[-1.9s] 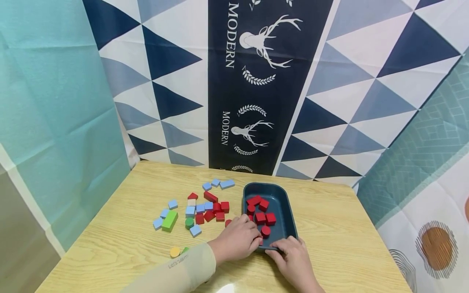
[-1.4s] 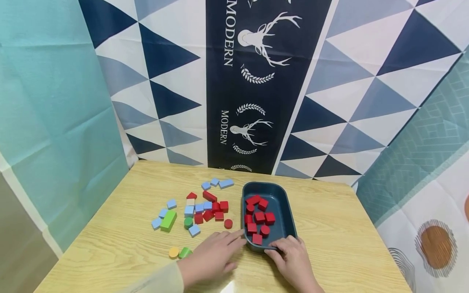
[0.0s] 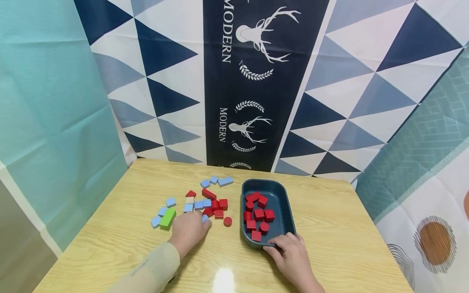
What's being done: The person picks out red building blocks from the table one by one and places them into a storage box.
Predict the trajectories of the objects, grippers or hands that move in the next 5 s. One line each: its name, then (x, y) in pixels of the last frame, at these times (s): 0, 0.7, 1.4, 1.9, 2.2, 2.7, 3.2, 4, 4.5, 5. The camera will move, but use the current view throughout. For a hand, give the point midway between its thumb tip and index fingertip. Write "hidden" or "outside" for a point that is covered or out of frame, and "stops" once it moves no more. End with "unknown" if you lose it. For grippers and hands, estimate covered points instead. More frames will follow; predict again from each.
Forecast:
light blue square block: (205, 218) (208, 229) (208, 229) (208, 229) (208, 229) (208, 229) (208, 229) (208, 229) (208, 229) hidden
small red block: hidden (199, 220) (261, 217) hidden hidden hidden hidden hidden (255, 210) (255, 210)
left hand: (212, 226) (209, 230) (272, 220) (274, 214) (273, 212) (272, 212) (272, 211) (273, 211) (236, 197) (234, 221)

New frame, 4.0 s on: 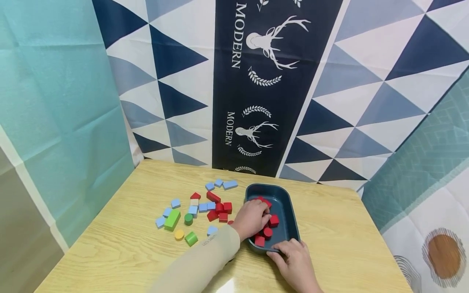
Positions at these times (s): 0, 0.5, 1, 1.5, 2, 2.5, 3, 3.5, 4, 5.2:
red cylinder block: (230, 222) (230, 222) (230, 222) (233, 224) (251, 208) hidden hidden hidden hidden (255, 211)
left hand: (278, 216) (240, 200) (238, 224) (241, 225) (258, 210) (264, 211) (264, 209) (263, 209) (264, 208) (230, 221)

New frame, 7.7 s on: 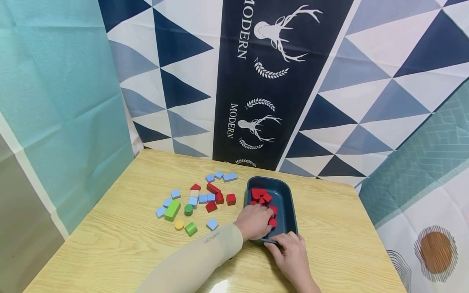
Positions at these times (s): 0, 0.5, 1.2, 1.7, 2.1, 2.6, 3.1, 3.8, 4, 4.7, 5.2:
red cube block: (231, 199) (231, 199) (234, 199) (235, 198) (240, 190) (245, 179) hidden hidden hidden hidden hidden
left hand: (279, 223) (279, 223) (251, 190) (239, 198) (241, 200) (256, 181) (263, 193) (263, 196) (264, 200) (265, 202) (263, 193)

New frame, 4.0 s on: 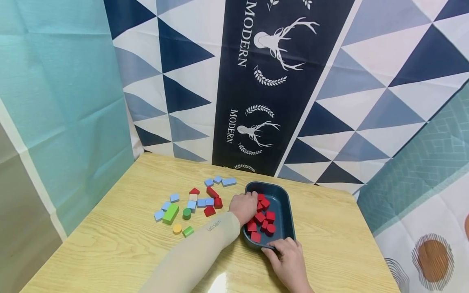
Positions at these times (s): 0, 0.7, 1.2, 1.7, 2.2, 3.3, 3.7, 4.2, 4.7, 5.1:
red triangular block: (194, 191) (194, 191) (194, 191) (194, 191) (194, 191) (194, 191) (194, 191) (214, 193) (236, 195) (254, 197)
left hand: (262, 204) (263, 207) (262, 197) (262, 205) (261, 200) (263, 200) (235, 180) (206, 192) (213, 178) (265, 196)

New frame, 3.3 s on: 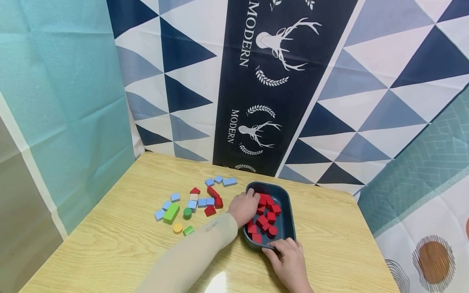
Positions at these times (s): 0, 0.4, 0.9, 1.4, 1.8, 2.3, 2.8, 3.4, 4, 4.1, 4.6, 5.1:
red triangular block: (195, 190) (195, 190) (215, 193) (236, 195) (255, 197) (264, 211) hidden hidden hidden hidden (264, 210) (264, 212)
left hand: (264, 200) (236, 180) (207, 192) (214, 178) (265, 197) (273, 213) (275, 215) (272, 215) (272, 216) (272, 216) (272, 212) (250, 195)

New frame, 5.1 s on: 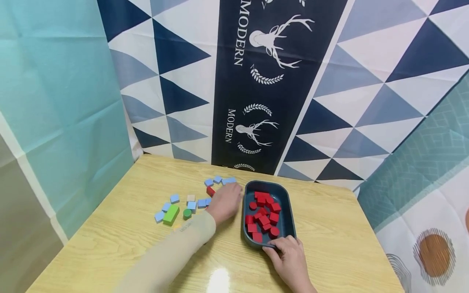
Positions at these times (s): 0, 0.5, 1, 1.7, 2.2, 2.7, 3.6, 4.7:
red cube block: (220, 202) (222, 202) (224, 201) hidden hidden hidden (253, 202) (253, 202)
long red rectangular block: (210, 191) (210, 191) (210, 191) (210, 191) (210, 191) (210, 191) (210, 191) (223, 193)
left hand: (249, 194) (232, 204) (235, 202) (262, 209) (262, 204) (261, 206) (249, 194) (232, 191)

